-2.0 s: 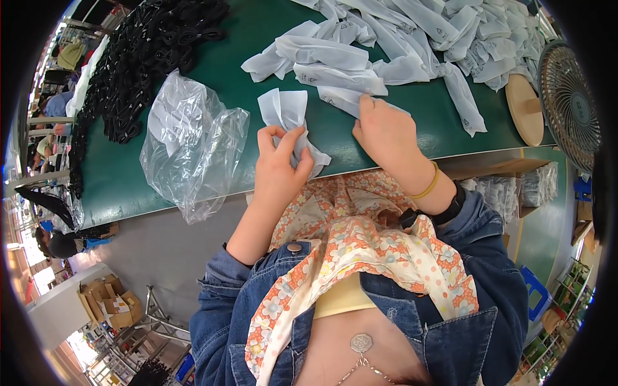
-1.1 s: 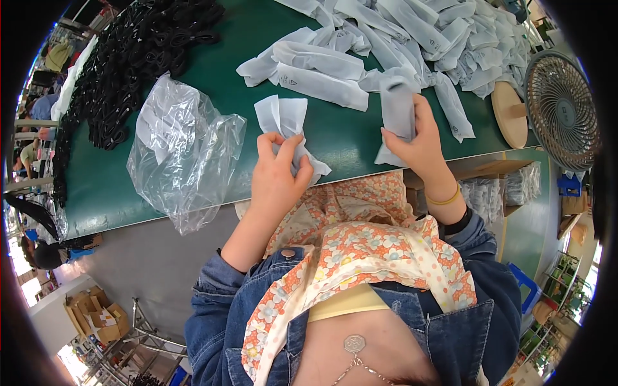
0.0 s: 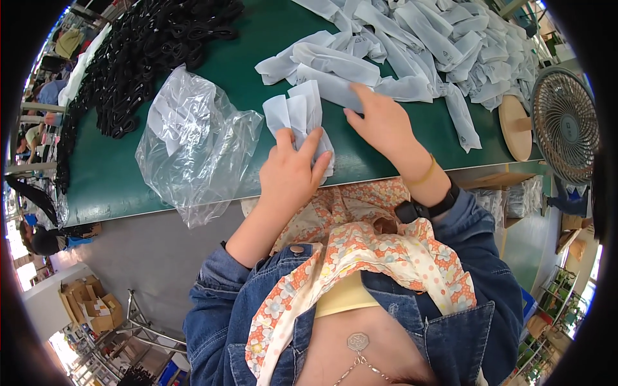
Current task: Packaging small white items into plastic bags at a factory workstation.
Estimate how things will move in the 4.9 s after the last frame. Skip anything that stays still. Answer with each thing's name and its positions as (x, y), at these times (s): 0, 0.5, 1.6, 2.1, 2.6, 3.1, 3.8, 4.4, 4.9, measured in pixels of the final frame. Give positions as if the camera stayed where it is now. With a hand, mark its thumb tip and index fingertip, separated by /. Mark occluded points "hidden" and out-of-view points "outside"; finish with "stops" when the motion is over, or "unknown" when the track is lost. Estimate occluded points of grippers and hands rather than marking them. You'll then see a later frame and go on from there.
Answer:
clear plastic bag: (195, 147) (195, 147) (195, 147) (195, 147) (195, 147) (195, 147) (180, 139) (190, 143) (183, 143)
bundle of white sleeves: (298, 121) hidden (295, 118) (293, 118) (295, 119) (276, 123) (228, 164) (184, 161) (171, 144)
white packet sleeve: (333, 89) (391, 154) (313, 112) hidden hidden hidden hidden hidden hidden
white packet sleeve: (336, 63) (336, 63) (334, 62) (380, 114) (336, 125) hidden hidden hidden hidden
right hand: (357, 111)/(354, 95) (400, 137)/(398, 121) (350, 82)/(349, 65) (374, 89)/(379, 82) (338, 133)/(346, 108) (300, 155)/(299, 97) (269, 180)/(243, 131) (212, 169)/(182, 135) (187, 175)/(182, 129)

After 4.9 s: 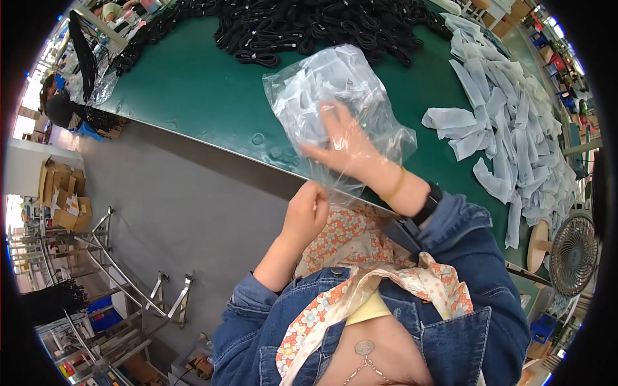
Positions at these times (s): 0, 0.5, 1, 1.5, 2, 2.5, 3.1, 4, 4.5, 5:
clear plastic bag: (336, 118) (313, 119) (303, 118) (325, 125) (351, 128) stops
white packet sleeve: (493, 181) (493, 181) (493, 181) (481, 169) (480, 194) (480, 194) (480, 194) (480, 194) (459, 179) hidden
white packet sleeve: (449, 119) (449, 119) (449, 119) (449, 119) (450, 134) (444, 137) (444, 137) (443, 170) hidden hidden
white packet sleeve: hidden hidden hidden hidden (444, 185) (427, 174) (411, 171) hidden hidden hidden
bundle of white sleeves: hidden hidden hidden hidden (428, 126) (395, 178) (407, 171) (433, 172) (441, 179) (444, 172)
left hand: (320, 197)/(322, 199) (291, 207)/(294, 211) (273, 210)/(276, 214) (298, 184)/(303, 182) (424, 137)/(419, 122) (401, 184)/(387, 177) (416, 189)/(397, 151) (425, 203)/(441, 175) (434, 209)/(447, 185) (428, 200)/(446, 177)
right hand: (308, 146)/(327, 102) (288, 142)/(273, 117) (325, 110)/(334, 101) (479, 166)/(482, 156) (452, 196)/(452, 178) (432, 199)/(434, 188) (415, 187)/(409, 180) (447, 193)/(445, 177) (458, 187)/(468, 173) (479, 169)/(481, 165)

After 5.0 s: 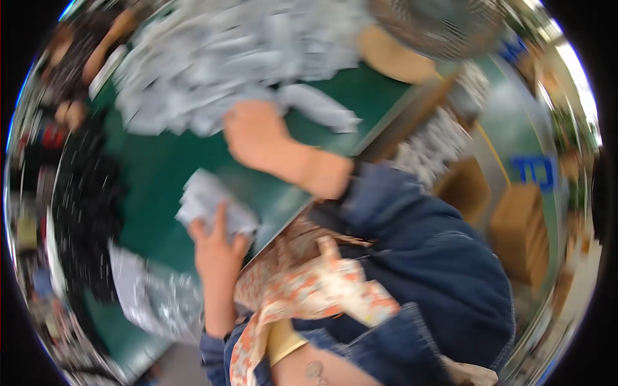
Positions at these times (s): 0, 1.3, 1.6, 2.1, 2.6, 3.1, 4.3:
bundle of white sleeves: (214, 205) (206, 214) (206, 217) (208, 219) (197, 227) (213, 207) (211, 201)
white packet sleeve: hidden (223, 173) (225, 172) (218, 184) hidden hidden hidden
left hand: (236, 234)/(220, 203) (213, 240)/(203, 207) (214, 240)/(203, 208) (212, 239)/(201, 208) (200, 236)/(189, 210) (218, 231)/(208, 201) (214, 237)/(209, 221)
right hand: (234, 141)/(233, 133) (211, 144)/(205, 145) (212, 144)/(206, 145) (207, 160)/(198, 160) (220, 186)/(221, 191) (243, 173)/(244, 159) (228, 230)/(214, 176)

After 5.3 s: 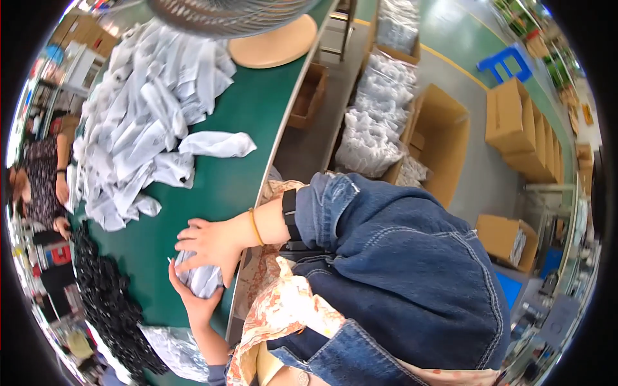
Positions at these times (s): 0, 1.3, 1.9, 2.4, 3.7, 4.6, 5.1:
clear plastic bag: (179, 352) (179, 352) (188, 362) (184, 350) (187, 355) (192, 353) (192, 353)
bundle of white sleeves: (200, 273) (177, 288) (198, 346) (183, 358) hidden hidden hidden
left hand: (219, 289)/(171, 262) (244, 361)/(232, 366) (209, 372)/(210, 374) (211, 362)/(208, 365) (220, 348)/(213, 347) (208, 278)/(191, 278) (219, 278)/(197, 274)
right hand: (220, 277)/(186, 271) (203, 271)/(170, 288) (221, 338)/(195, 342) (198, 366)/(177, 360) (153, 242)/(137, 235) (201, 272)/(189, 257) (202, 243)/(189, 235)

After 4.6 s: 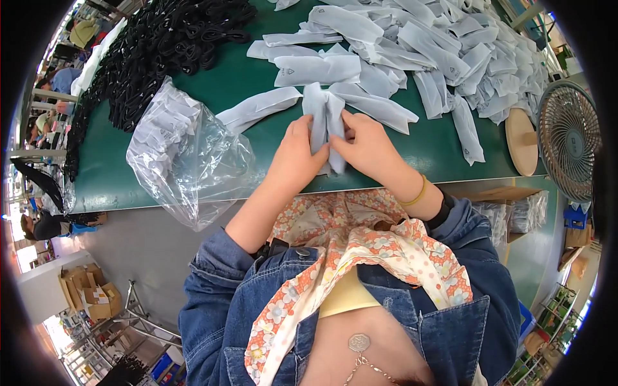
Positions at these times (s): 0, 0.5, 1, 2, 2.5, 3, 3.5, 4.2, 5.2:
bundle of white sleeves: (324, 125) (319, 127) (315, 131) (308, 138) (306, 138) (306, 139) (297, 140) (304, 142) (321, 132)
white packet sleeve: (377, 107) (366, 110) (381, 139) (324, 141) hidden hidden hidden hidden hidden
white packet sleeve: (317, 69) (317, 69) (317, 69) (306, 74) (336, 116) (317, 131) hidden hidden hidden
white packet sleeve: (257, 108) (257, 108) (257, 108) (257, 108) (257, 108) (257, 108) (257, 108) (326, 104) hidden
left hand: (328, 147)/(311, 123) (339, 161)/(332, 134) unknown
right hand: (335, 137)/(339, 116) (366, 129)/(366, 111) (393, 150)/(379, 138) (346, 81)/(346, 76) (346, 123)/(352, 108) (333, 156)/(337, 147) (332, 152)/(322, 138) (349, 126)/(350, 107) (338, 164)/(314, 126)

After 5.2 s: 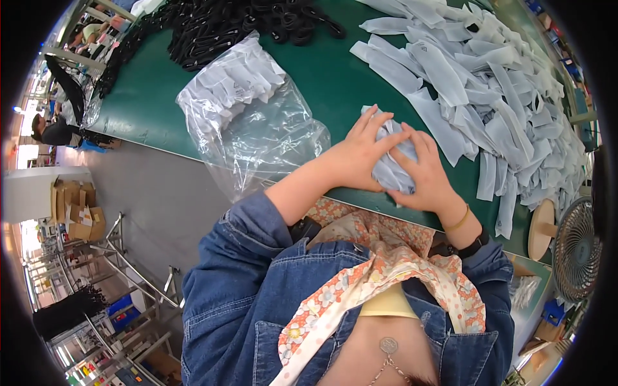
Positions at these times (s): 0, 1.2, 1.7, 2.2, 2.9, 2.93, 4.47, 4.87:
clear plastic bag: (249, 116) (242, 101) (238, 87) (258, 98) (250, 97) (250, 97) (245, 109) (245, 109)
bundle of white sleeves: (393, 154) (261, 108) hidden hidden hidden hidden hidden hidden
white packet sleeve: (436, 125) (436, 125) (436, 125) (436, 125) (436, 125) (436, 125) (369, 156) (363, 147)
left hand: (379, 182)/(403, 135) (263, 151)/(258, 129) (270, 157)/(263, 132) (252, 47)/(243, 33) (290, 169)/(279, 140) (285, 166)/(277, 141) (353, 172)/(360, 156) (356, 163)/(348, 140)
right hand: (395, 189)/(392, 147) (283, 149)/(272, 111) (229, 66)/(235, 40) (288, 140)/(276, 123) (283, 126)/(283, 121) (282, 121)/(281, 116) (365, 207)/(356, 185) (415, 191)/(411, 171)

